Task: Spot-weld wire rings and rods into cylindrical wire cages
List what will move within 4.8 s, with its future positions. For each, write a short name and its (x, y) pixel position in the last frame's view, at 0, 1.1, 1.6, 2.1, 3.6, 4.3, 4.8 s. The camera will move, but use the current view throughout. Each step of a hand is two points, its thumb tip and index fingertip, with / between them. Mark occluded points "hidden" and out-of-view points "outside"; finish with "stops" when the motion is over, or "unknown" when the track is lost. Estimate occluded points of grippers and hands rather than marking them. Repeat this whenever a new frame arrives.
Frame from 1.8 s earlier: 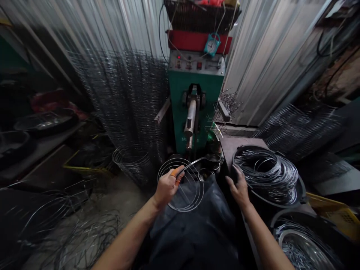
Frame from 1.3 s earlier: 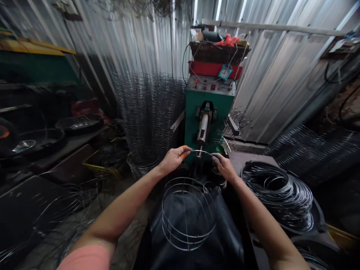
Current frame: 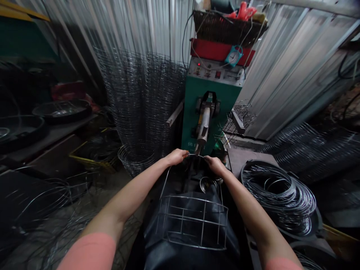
cylindrical wire cage: (193, 220) (190, 216) (190, 221) (202, 206) (181, 192) (176, 198) (179, 190)
left hand: (187, 157)/(190, 155) (188, 156)/(190, 158) (182, 156)/(181, 150) (178, 224)/(173, 203) (179, 199)/(171, 185) (173, 202)/(163, 187) (176, 191)/(166, 179)

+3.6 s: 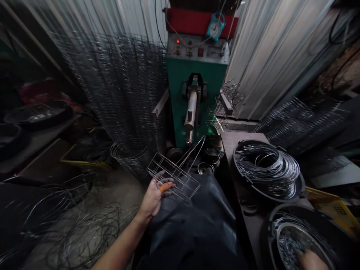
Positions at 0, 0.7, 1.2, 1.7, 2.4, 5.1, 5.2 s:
cylindrical wire cage: (174, 177) (171, 183) (173, 175) (171, 172) (169, 166) (177, 178) (177, 178)
left hand: (172, 183)/(164, 173) (168, 187)/(157, 176) (169, 177)/(160, 168) (168, 171)/(159, 164) (169, 165)/(159, 160) (172, 176)/(167, 180) (173, 177)/(167, 181)

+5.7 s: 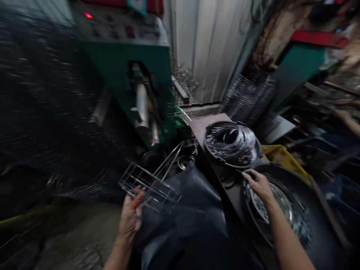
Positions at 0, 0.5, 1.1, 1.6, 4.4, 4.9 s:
cylindrical wire cage: (150, 187) (138, 189) (139, 182) (139, 178) hidden hidden
left hand: (141, 193)/(137, 193) (127, 195)/(127, 192) (126, 185)/(127, 184) (125, 178)/(126, 179) (28, 247)/(44, 233) (105, 176)/(93, 169)
right hand: (241, 174)/(240, 175) (161, 154)/(163, 158) (156, 148)/(159, 152) (155, 144)/(157, 147) unknown

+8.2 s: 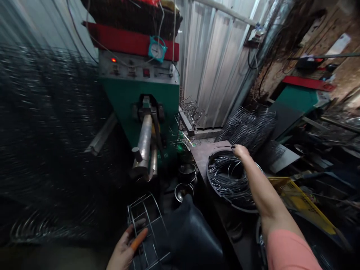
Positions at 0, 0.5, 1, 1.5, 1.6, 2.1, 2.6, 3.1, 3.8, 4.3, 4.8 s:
cylindrical wire cage: (148, 232) (142, 254) (120, 237) (128, 214) (129, 212) (135, 207) (134, 204) (136, 204) (136, 200) (136, 198) (136, 196)
bent wire handle rods: (222, 149) (214, 177) (172, 199) (169, 193) (168, 191) (166, 184) (165, 182) (171, 179) (170, 175) (164, 173) (163, 172)
left hand: (147, 230)/(144, 222) (139, 237)/(139, 229) (121, 219)/(123, 214) (129, 203)/(129, 200) (130, 201)/(130, 199) (136, 194)/(135, 193) (136, 189)/(134, 189) (137, 188)/(134, 189) (136, 190)/(134, 190) (135, 185)/(133, 186) (135, 185)/(133, 185)
right hand: (234, 150)/(232, 148) (237, 166)/(235, 164) (186, 189)/(186, 187) (176, 185)/(181, 183) (174, 183)/(176, 181) (172, 178)/(172, 177) (171, 175)/(170, 175) (185, 170)/(183, 169) (179, 179)/(178, 179) (164, 178)/(164, 178) (163, 176)/(164, 176)

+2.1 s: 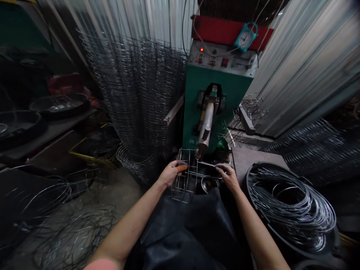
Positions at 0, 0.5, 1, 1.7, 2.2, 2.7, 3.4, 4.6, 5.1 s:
cylindrical wire cage: (184, 175) (184, 173) (186, 174) (187, 171) (186, 170) (186, 168) (187, 167) (190, 207) (184, 205)
bent wire handle rods: (209, 170) (209, 168) (213, 168) (214, 164) (210, 161) (210, 160) (208, 157) (225, 200) (215, 199)
left hand: (188, 166)/(186, 165) (189, 163)/(186, 162) (190, 162)/(186, 162) (190, 163)/(186, 163) (189, 160)/(186, 160) (190, 159)/(186, 159) (190, 154)/(186, 155) (162, 190)/(173, 188) (181, 210)/(177, 197)
right hand: (217, 168)/(215, 167) (216, 165)/(215, 165) (230, 167)/(227, 165) (222, 172)/(220, 172) (209, 164)/(209, 165) (210, 163)/(209, 163) (209, 159)/(209, 160) (207, 244)/(205, 241) (200, 230)/(201, 225)

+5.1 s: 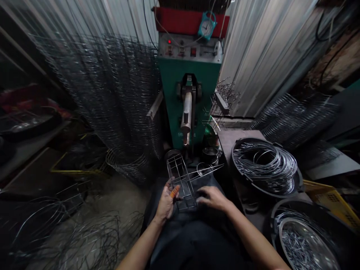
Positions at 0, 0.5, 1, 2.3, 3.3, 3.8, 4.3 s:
cylindrical wire cage: (181, 182) (178, 179) (179, 161) (180, 159) (180, 153) stops
bent wire handle rods: (206, 172) (198, 172) (196, 151) (198, 147) stops
left hand: (179, 186)/(174, 178) (175, 176)/(173, 176) (175, 153)/(173, 152) (178, 147)/(176, 149) (176, 141)/(174, 144) stops
right hand: (198, 198)/(198, 195) (200, 168)/(200, 169) (194, 145)/(195, 147) (200, 149)/(204, 151) (193, 141)/(197, 143) stops

